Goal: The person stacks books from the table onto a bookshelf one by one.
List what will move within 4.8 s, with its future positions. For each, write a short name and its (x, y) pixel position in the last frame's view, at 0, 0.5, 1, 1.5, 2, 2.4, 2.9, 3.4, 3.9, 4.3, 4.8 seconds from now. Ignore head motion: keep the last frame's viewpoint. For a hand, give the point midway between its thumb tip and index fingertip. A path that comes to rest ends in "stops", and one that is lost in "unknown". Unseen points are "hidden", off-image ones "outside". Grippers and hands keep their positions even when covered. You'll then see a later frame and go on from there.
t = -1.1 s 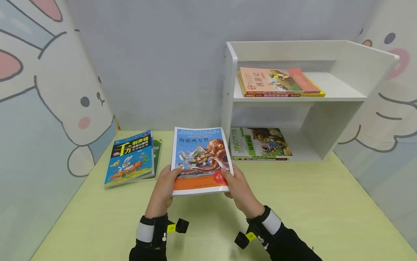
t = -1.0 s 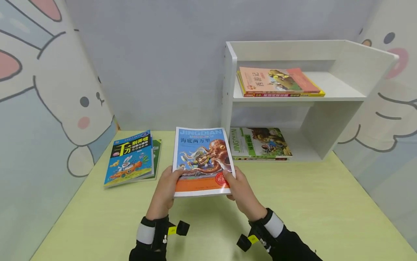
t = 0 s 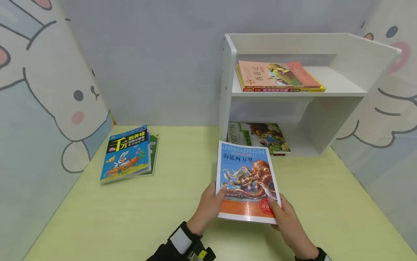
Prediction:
blue and orange book with octopus cover: (247, 179) (264, 171) (257, 162) (258, 154) (260, 150) (261, 150) (262, 150) (263, 150) (270, 149) (272, 147) (275, 141)
left hand: (229, 183) (247, 178) (242, 168) (245, 161) (246, 159) (238, 153) (241, 152) (246, 156) (256, 160) (244, 156) (242, 152)
right hand: (270, 193) (286, 184) (279, 171) (280, 171) (262, 182) (258, 180) (259, 179) (269, 181) (294, 180) (305, 169) (312, 159)

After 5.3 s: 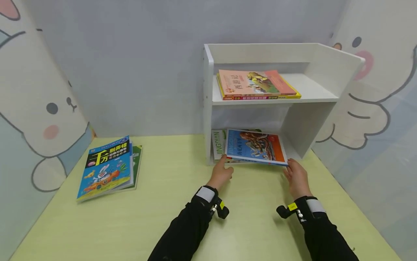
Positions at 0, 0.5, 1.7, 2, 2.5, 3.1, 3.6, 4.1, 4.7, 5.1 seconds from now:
blue and orange book with octopus cover: (255, 146) (245, 143) stops
blue book with rabbit cover: (106, 167) (106, 167) (106, 167) (106, 167) (106, 167) (106, 167) (106, 167) (106, 167) (110, 169) (116, 174)
left hand: (231, 160) (226, 164) (224, 162) (224, 162) (217, 164) (106, 176) (69, 195) (73, 195) (80, 193) (93, 192)
right hand: (293, 159) (281, 154) (277, 152) (273, 163) (244, 171) (186, 180) (154, 180) (143, 180) (145, 176) (151, 176)

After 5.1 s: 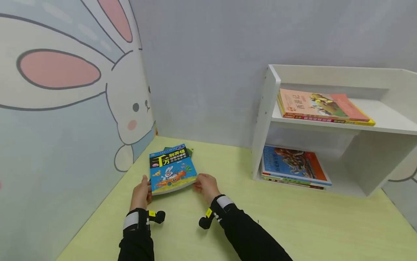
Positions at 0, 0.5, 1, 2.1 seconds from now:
blue book with rabbit cover: (172, 168) (178, 172) (194, 170) (230, 158)
left hand: (151, 180) (165, 181) (180, 177) (209, 161)
right hand: (200, 177) (204, 179) (213, 173) (259, 170)

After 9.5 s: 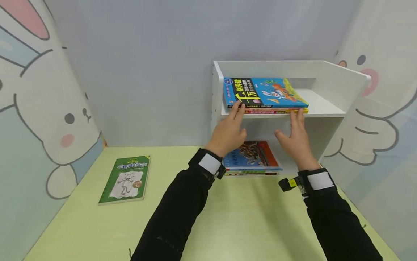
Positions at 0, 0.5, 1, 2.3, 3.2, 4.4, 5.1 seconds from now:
green book with stick figure cover: (127, 179) (127, 179) (127, 179) (141, 179) (168, 186) (182, 193) (195, 188)
left hand: (247, 116) (241, 129) (196, 158) (132, 193) (161, 199) (172, 193) (181, 186)
right hand: (287, 119) (267, 140) (219, 172) (196, 194) (197, 194) (198, 194) (212, 190)

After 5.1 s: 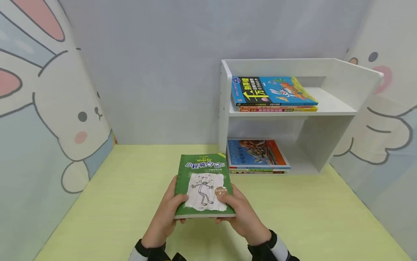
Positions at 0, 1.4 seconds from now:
green book with stick figure cover: (204, 184) (281, 118)
left hand: (189, 183) (259, 113)
right hand: (220, 187) (302, 128)

